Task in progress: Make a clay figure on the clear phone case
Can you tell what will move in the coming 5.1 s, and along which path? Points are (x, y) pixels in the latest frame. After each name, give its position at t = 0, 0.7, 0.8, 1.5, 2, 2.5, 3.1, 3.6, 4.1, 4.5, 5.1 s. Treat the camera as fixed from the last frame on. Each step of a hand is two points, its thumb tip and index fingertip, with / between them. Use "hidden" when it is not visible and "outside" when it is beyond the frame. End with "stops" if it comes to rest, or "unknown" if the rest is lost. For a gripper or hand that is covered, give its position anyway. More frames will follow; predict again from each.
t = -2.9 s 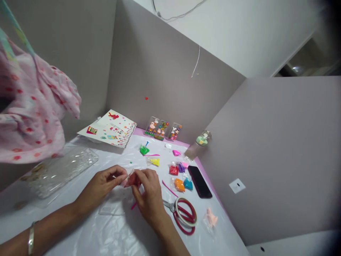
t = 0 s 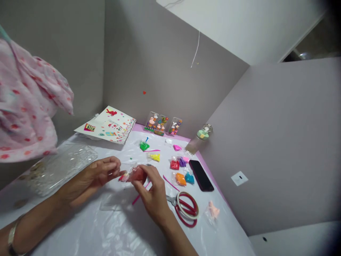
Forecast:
brown clay in plastic bag: (137, 175) (171, 160) (170, 161) (137, 177) (136, 177) (137, 177) (135, 177) (136, 178) (135, 178) (138, 175) (146, 169)
left hand: (121, 164)/(118, 172) (122, 159)/(121, 166) (123, 162)/(121, 166) (125, 168)/(123, 169) (128, 173)/(126, 176) (127, 172)/(127, 174) (130, 175)/(129, 180) (129, 181)/(133, 183) (129, 181)/(127, 184) (126, 169)/(129, 168) (125, 168)/(127, 167)
right hand: (135, 180)/(135, 168) (169, 163)/(169, 152) (169, 164)/(169, 152) (138, 186)/(136, 162) (138, 186)/(135, 165) (138, 184)/(135, 165) (138, 185)/(134, 166) (138, 183)/(133, 167) (138, 183)/(133, 167) (141, 181)/(137, 165) (148, 175)/(143, 169)

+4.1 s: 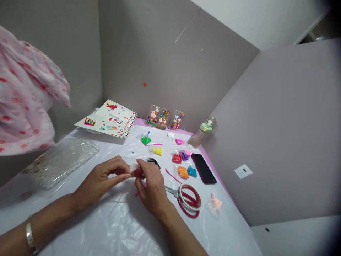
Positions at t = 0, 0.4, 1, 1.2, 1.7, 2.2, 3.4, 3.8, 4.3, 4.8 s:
brown clay in plastic bag: (137, 171) (140, 168) (148, 162) stops
left hand: (131, 174)/(130, 177) (128, 162)/(131, 162) (127, 162)/(129, 161) (128, 163)/(126, 161) (126, 160)/(123, 161) (125, 158)/(126, 157) (126, 158)/(126, 156) (125, 156)/(121, 162) (127, 160)/(123, 157) (127, 162)/(126, 161)
right hand: (140, 177)/(135, 161) (144, 174)/(139, 158) (150, 169)/(145, 163) stops

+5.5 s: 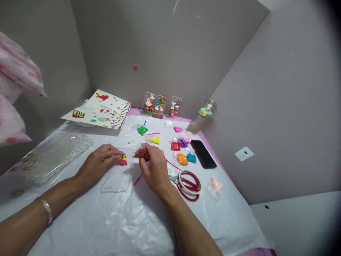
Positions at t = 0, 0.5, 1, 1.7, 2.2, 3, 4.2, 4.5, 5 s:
brown clay in plastic bag: (142, 152) (141, 153) (140, 153) (140, 153) (140, 153) (141, 153) (158, 147) stops
clear phone case with red clay figure: (118, 174) (118, 174) (118, 174) (118, 174) (118, 174) (118, 174) (118, 174) (118, 174) (111, 172)
left hand: (122, 156)/(125, 156) (123, 156)/(126, 155) (123, 155)/(122, 157) (124, 155)/(122, 157) (123, 155)/(122, 158) (123, 157)/(123, 159) (114, 153)/(115, 147) stops
right hand: (144, 158)/(138, 153) (143, 159)/(137, 155) (143, 159)/(137, 155) (143, 159)/(137, 154) (143, 158)/(137, 154) (144, 159)/(137, 155) (160, 152)/(158, 142) (163, 149)/(164, 137) (131, 170)/(127, 156)

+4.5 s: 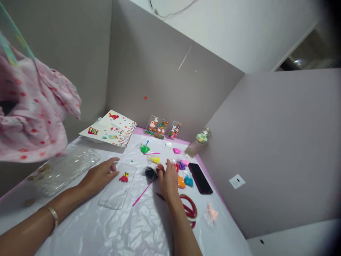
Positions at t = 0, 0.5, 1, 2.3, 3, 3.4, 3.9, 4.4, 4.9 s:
clear phone case with red clay figure: (118, 187) (115, 188) (120, 176) (121, 177) (122, 181) (123, 181) (123, 176) (125, 175) (122, 177)
left hand: (117, 171)/(119, 162) (118, 171)/(119, 162) (119, 159)/(120, 154) (119, 162)/(124, 158) (122, 166)/(125, 162) stops
right hand: (163, 169)/(165, 158) (132, 188)/(130, 174) (125, 175)/(126, 171) (151, 164)/(153, 156) (195, 174)/(198, 171) (181, 165)/(182, 163) (127, 182)/(128, 177) (130, 180)/(132, 176) (127, 182)/(130, 178)

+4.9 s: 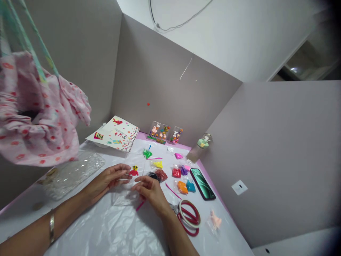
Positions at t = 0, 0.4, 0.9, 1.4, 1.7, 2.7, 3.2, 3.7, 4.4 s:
clear phone case with red clay figure: (127, 181) (126, 182) (124, 184) (124, 184) (124, 184) (123, 194) stops
left hand: (130, 171)/(131, 169) (127, 166)/(130, 168) (128, 169)/(129, 170) (128, 168)/(129, 169) (128, 168)/(129, 168) (120, 164)/(119, 160) (120, 165)/(120, 163) (127, 184)/(130, 179) (113, 222)/(120, 206)
right hand: (132, 187)/(134, 182) (131, 188)/(132, 184) (129, 191)/(130, 186) (129, 191)/(130, 186) (130, 189)/(131, 184) (141, 180)/(144, 191) unknown

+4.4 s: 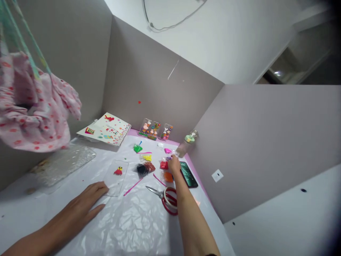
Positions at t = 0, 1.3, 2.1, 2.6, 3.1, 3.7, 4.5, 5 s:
purple clay in plastic bag: (170, 160) outside outside outside outside outside outside (120, 250)
left hand: (103, 205)/(110, 192) (95, 253)/outside outside outside outside outside outside unknown
right hand: (167, 159)/(170, 157) outside/(119, 240) outside outside outside outside outside (115, 255)/(118, 246)

